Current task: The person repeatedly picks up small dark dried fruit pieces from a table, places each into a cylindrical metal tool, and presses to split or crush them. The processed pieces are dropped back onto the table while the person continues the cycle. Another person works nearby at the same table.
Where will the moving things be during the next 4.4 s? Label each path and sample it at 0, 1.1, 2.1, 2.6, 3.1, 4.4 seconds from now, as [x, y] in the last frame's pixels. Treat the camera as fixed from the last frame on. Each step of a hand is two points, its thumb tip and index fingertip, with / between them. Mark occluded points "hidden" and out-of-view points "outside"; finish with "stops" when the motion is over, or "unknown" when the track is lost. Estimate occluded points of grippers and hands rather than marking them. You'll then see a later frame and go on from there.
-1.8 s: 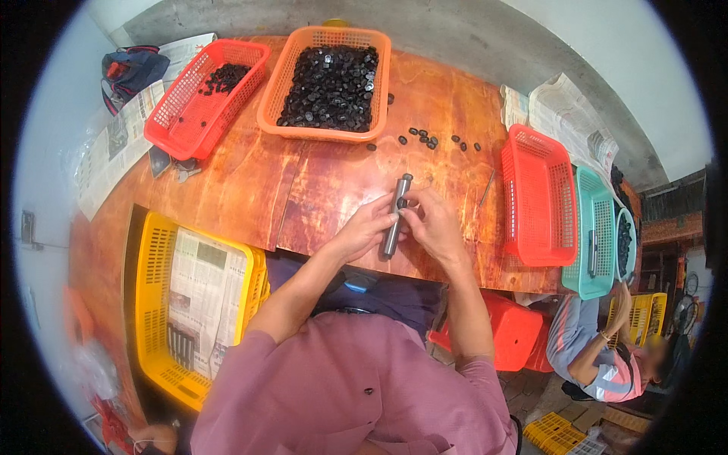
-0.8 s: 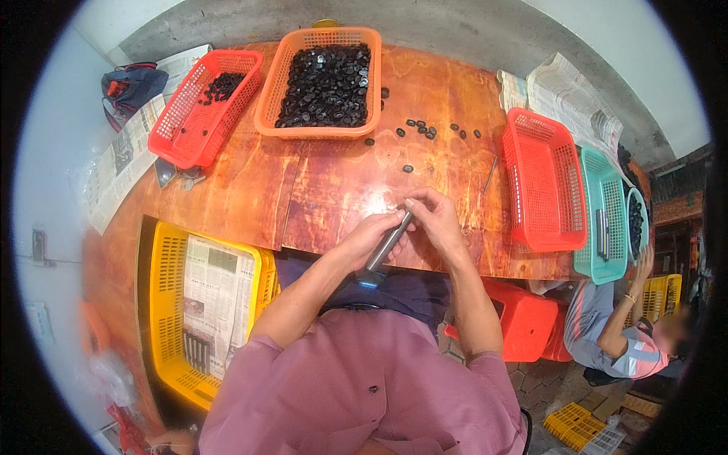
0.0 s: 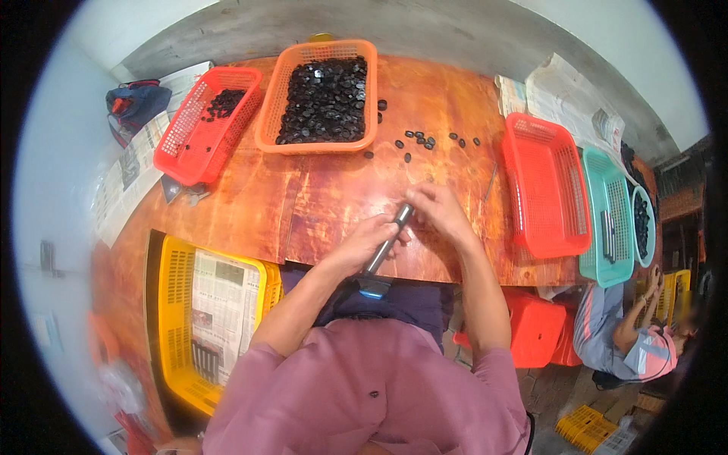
gray metal cylinder: [388, 239] [389, 203] [397, 206] [396, 214] [396, 208] [382, 205]
left hand: [398, 225]/[406, 225] [402, 210]/[405, 192] [403, 215]/[403, 201] [399, 223]/[399, 210] [398, 216]/[399, 202] [386, 181]/[398, 196]
right hand: [408, 193]/[406, 201] [422, 203]/[421, 194] [415, 172]/[418, 173] [410, 181]/[415, 181] [408, 177]/[416, 173] [434, 163]/[427, 176]

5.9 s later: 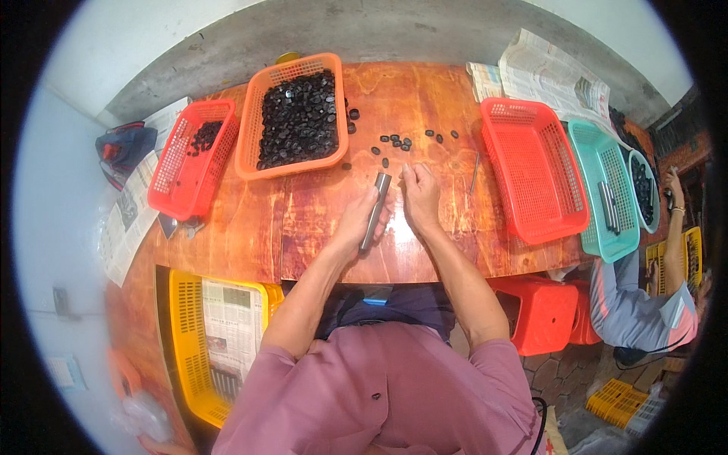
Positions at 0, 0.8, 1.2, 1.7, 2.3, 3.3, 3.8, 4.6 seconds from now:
small black oval piece: [454, 134] [454, 134] [454, 134] [454, 134] hidden [406, 170] [410, 182] [410, 188]
small black oval piece: [439, 138] [439, 138] [439, 138] [439, 138] [439, 138] [399, 160] stops
left hand: [373, 186]/[390, 201] [369, 184]/[386, 198] [367, 183]/[386, 194] [369, 182]/[379, 189] [367, 197]/[378, 200] [371, 207]/[380, 195] [373, 209]/[378, 193] [376, 215]/[382, 195]

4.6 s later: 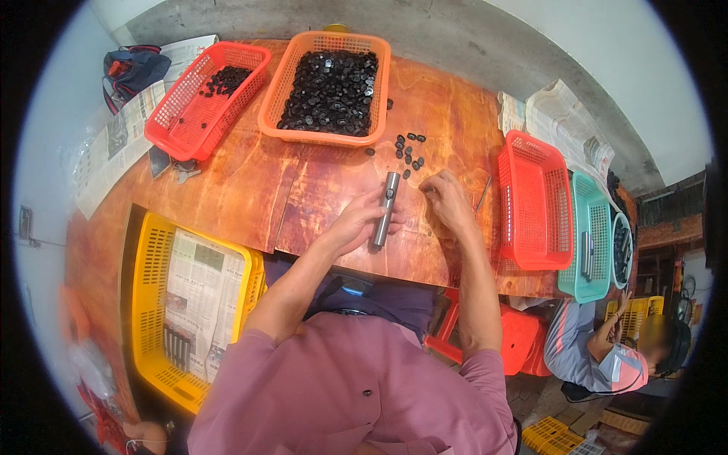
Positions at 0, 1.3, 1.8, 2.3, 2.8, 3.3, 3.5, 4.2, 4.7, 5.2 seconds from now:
gray metal cylinder: [386, 209] [387, 211] [383, 229] [383, 247] [389, 224] [387, 205] [387, 207] [389, 212] [391, 213] [392, 220]
small black oval piece: [423, 190] [393, 198] hidden hidden hidden hidden hidden hidden hidden hidden
left hand: [387, 207]/[394, 189] [391, 212]/[399, 187] [391, 206]/[401, 217] [397, 221]/[403, 239] [402, 227]/[402, 214] [396, 215]/[400, 201] [395, 217]/[400, 202] [398, 222]/[403, 205] [398, 223]/[401, 207] [394, 231]/[398, 213]
right hand: [429, 194]/[426, 185] [399, 205]/[399, 194] [408, 204]/[409, 194] [405, 211]/[400, 210] [422, 203]/[415, 198] [420, 206]/[418, 198] [418, 210]/[417, 200] [418, 218]/[417, 211] [419, 179]/[422, 180] [418, 185]/[419, 185]

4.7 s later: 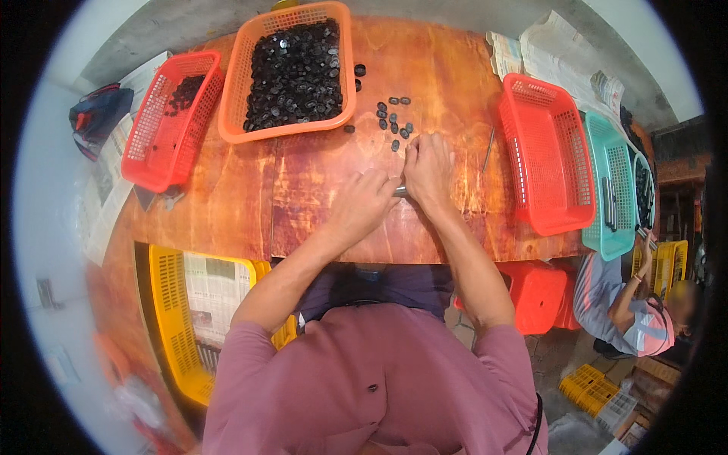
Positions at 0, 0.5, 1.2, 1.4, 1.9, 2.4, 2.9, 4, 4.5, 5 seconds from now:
gray metal cylinder: [387, 191] [388, 201] [388, 201] [385, 196] [379, 192] [384, 204] [370, 176] [361, 192] [367, 192] [371, 192]
small black oval piece: [409, 127] [409, 127] [409, 127] [409, 127] [409, 127] [409, 127] [409, 127] [409, 127] [417, 136] [401, 164]
left hand: [396, 202]/[396, 184] [393, 212]/[393, 192] [392, 213]/[392, 195] [391, 205]/[391, 188] [391, 200]/[389, 185] [390, 215]/[390, 197] [387, 178]/[380, 155] [354, 174]/[370, 171] [361, 179]/[376, 174] [364, 179]/[379, 170]
right hand: [410, 147]/[415, 147] [410, 155]/[412, 154] [409, 157]/[413, 156] [408, 151]/[411, 149] [399, 151]/[409, 142] [403, 159]/[409, 154] [430, 139]/[426, 146] [398, 154]/[401, 146] [418, 141]/[416, 129] [402, 170]/[402, 156]

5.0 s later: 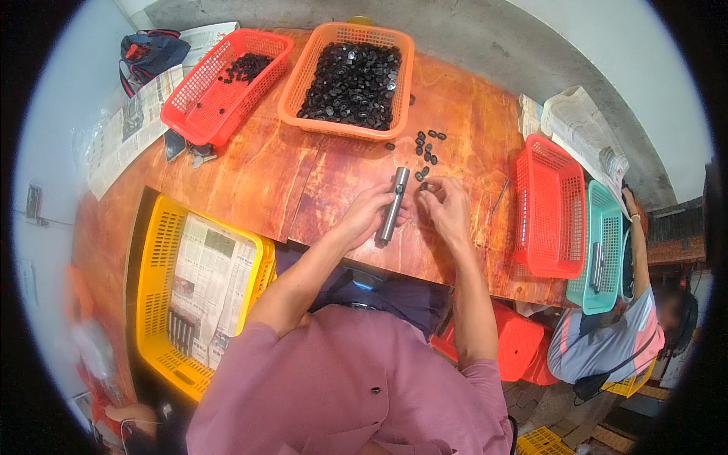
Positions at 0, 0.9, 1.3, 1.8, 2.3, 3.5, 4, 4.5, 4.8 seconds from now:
gray metal cylinder: [394, 206] [390, 218] [395, 231] [396, 233] [404, 216] [406, 208] [408, 213] [407, 214] [410, 219]
left hand: [391, 193]/[405, 189] [399, 195]/[410, 205] [411, 206]/[415, 226] [411, 209]/[416, 228] [420, 218]/[419, 209] [416, 219]/[423, 202] [415, 223]/[421, 209] [415, 224]/[419, 209] [413, 230]/[419, 212]
right hand: [425, 193]/[428, 182] [420, 196]/[422, 184] [420, 195]/[414, 199] [420, 197]/[415, 201] [436, 196]/[428, 194] [436, 215]/[435, 207] [437, 216]/[437, 212] [436, 180]/[439, 182] [439, 183]/[441, 184]

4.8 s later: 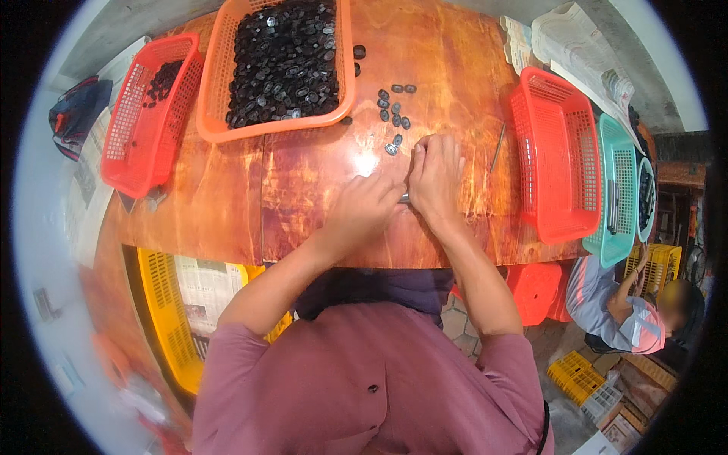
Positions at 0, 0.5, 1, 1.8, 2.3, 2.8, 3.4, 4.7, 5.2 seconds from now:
gray metal cylinder: [392, 198] [394, 197] [392, 196] [365, 188] [368, 187] [369, 187] stops
left hand: [399, 210]/[402, 189] [399, 207]/[400, 190] [400, 203]/[397, 188] [357, 167]/[377, 168] [359, 167]/[379, 168] [361, 169]/[380, 170] stops
right hand: [420, 146]/[423, 146] [422, 146]/[425, 145] [419, 144]/[425, 144] [404, 173]/[408, 164] [409, 176]/[413, 173] [415, 190]/[419, 176] [398, 179]/[402, 166] [411, 188]/[412, 174] [398, 185]/[399, 168]

